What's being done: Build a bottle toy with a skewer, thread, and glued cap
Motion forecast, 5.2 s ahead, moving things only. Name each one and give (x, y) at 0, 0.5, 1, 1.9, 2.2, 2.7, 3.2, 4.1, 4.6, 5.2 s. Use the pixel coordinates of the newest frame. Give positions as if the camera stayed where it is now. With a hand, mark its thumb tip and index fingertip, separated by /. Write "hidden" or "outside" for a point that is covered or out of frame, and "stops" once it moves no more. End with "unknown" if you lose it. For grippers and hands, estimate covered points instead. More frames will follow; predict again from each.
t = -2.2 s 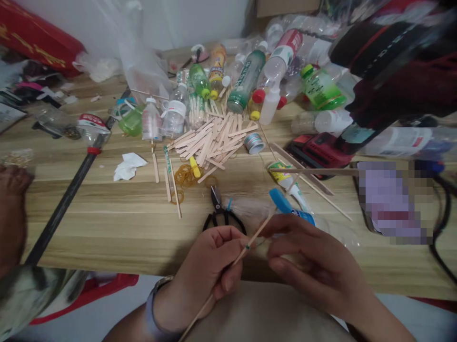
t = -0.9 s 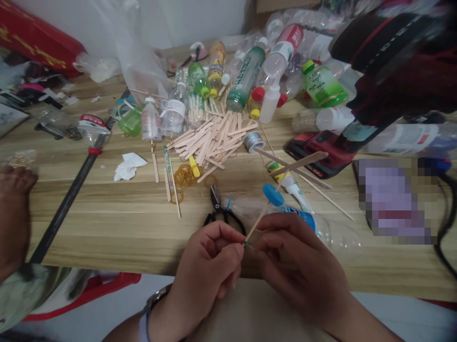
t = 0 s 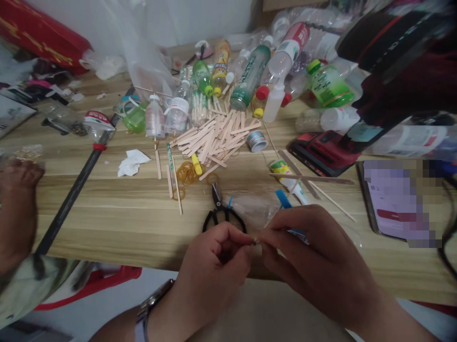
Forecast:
wooden skewer with blue cap and stick propeller: (276, 213) (296, 189) (310, 184) (326, 176) (259, 170) (250, 181) (252, 183) (247, 184) (248, 183) (242, 176)
thin pale thread: (256, 241) (256, 238) (252, 239) (244, 216) (239, 203) (236, 210) (239, 211) (236, 214) (236, 206) (235, 204)
left hand: (253, 250)/(250, 251) (247, 249)/(252, 254) (241, 249)/(249, 253) (248, 279)/(260, 259) (221, 223)/(232, 221) (236, 216)/(231, 211) (239, 213)/(234, 210) (230, 218)/(236, 215) (227, 217)/(234, 209) (224, 207)/(231, 202)
right hand: (275, 232)/(266, 250) (272, 225)/(264, 238) (263, 224)/(262, 240) (257, 230)/(267, 253) (262, 199)/(260, 218) (241, 217)/(230, 207) (242, 209)/(239, 216) (242, 213)/(237, 220) (247, 217)/(231, 225) (251, 220)/(237, 220)

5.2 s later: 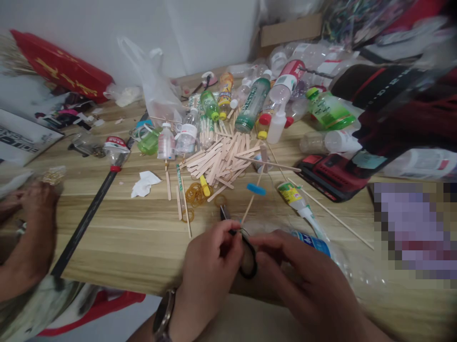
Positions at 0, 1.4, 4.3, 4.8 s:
wooden skewer with blue cap and stick propeller: (250, 203) (270, 214) (266, 245) (264, 242)
left hand: (233, 236)/(240, 229) (252, 248)/(255, 242) (249, 268)/(263, 257) (249, 270)/(261, 259)
right hand: (261, 253)/(246, 252) (253, 240)/(253, 218) unknown

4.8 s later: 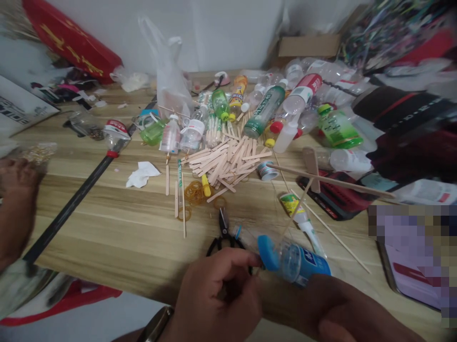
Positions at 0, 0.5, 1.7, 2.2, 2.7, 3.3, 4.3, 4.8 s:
wooden skewer with blue cap and stick propeller: (268, 254) (271, 267) (272, 213) (272, 215) (292, 220) (298, 219) (318, 212) (309, 211)
thin pale thread: hidden hidden hidden hidden (266, 268) (273, 251) (301, 230) hidden
left hand: (251, 282)/(264, 271) (253, 288)/(269, 280) (248, 268)/(248, 258) (248, 270)/(248, 258) (261, 284)/(262, 270) (267, 269)/(259, 250) (256, 264)/(239, 277) (257, 259)/(249, 249)

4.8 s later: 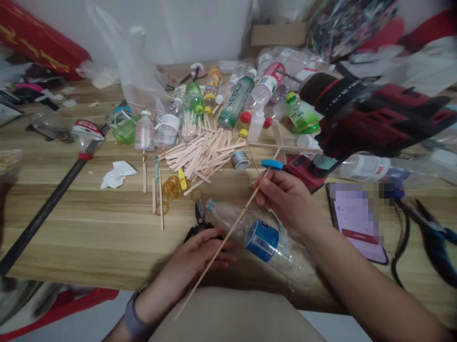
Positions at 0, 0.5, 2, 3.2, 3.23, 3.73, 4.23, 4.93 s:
wooden skewer with blue cap and stick propeller: (257, 190) (242, 190) (235, 168) (219, 128) (216, 128) (227, 129) (225, 127) (188, 144)
clear plastic bottle with blue label: (261, 240) (248, 234) (164, 201) (115, 253) (114, 255) (111, 258) (107, 261) (145, 222)
thin pale thread: hidden hidden hidden (203, 166) (201, 166) (204, 170) (195, 197) hidden
left hand: (224, 239)/(222, 232) (236, 230)/(234, 219) (167, 219)/(178, 185) (98, 296)/(141, 225) (99, 296)/(142, 225) (99, 293)/(138, 227) (85, 302)/(137, 232) (130, 233)/(171, 211)
right hand: (256, 178)/(254, 188) (250, 178)/(244, 188) (248, 137)/(247, 157) (231, 75)/(236, 89) (225, 77)/(233, 91) (244, 88)/(247, 90) (236, 101)/(238, 105) (175, 141)/(187, 142)

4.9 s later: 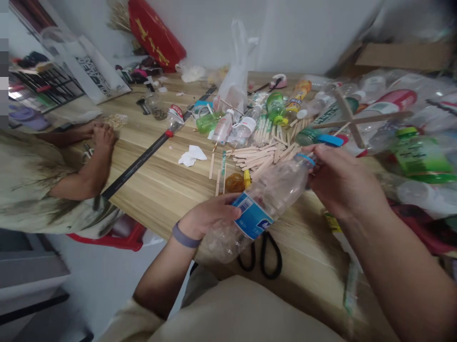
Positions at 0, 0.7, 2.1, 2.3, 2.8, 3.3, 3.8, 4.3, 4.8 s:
wooden skewer with blue cap and stick propeller: (314, 155) hidden hidden (366, 133) (363, 134) (377, 126) (368, 134) (334, 158) (351, 149)
clear plastic bottle with blue label: (256, 210) (268, 210) (273, 210) (274, 216) (277, 218) (275, 220) (281, 217) (283, 221) (284, 226)
left hand: (242, 214)/(261, 207) (249, 220)/(270, 207) (248, 229)/(274, 204) (247, 239)/(275, 212) (249, 252)/(273, 208) (252, 254)/(274, 201) (264, 260)/(276, 193) (273, 260)/(281, 195) unknown

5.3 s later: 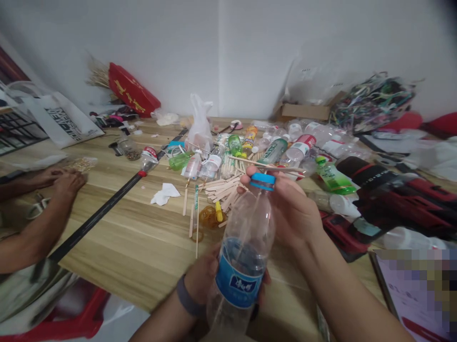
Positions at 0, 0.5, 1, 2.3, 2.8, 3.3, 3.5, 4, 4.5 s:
wooden skewer with blue cap and stick propeller: (260, 190) (266, 192) (272, 188) (206, 160) (193, 166) (186, 170) (220, 175) (226, 177) (211, 169)
clear plastic bottle with blue label: (241, 261) (250, 247) (253, 255) (210, 210) (198, 209) (195, 213) (220, 224) (224, 228) (211, 225)
thin pale thread: hidden hidden hidden (257, 262) (249, 252) (242, 243) (246, 244) (255, 246) (228, 265)
left hand: (218, 267)/(260, 260) (249, 279)/(248, 229) (240, 263)/(260, 244) (212, 216)/(209, 200) (205, 220)/(192, 201) (200, 220)/(187, 201) (231, 241)/(212, 208) (235, 245)/(220, 212) (214, 238)/(211, 211)
right hand: (273, 179)/(263, 173) (277, 172)/(267, 177) (289, 169)/(261, 175) (283, 262)/(275, 277) unknown

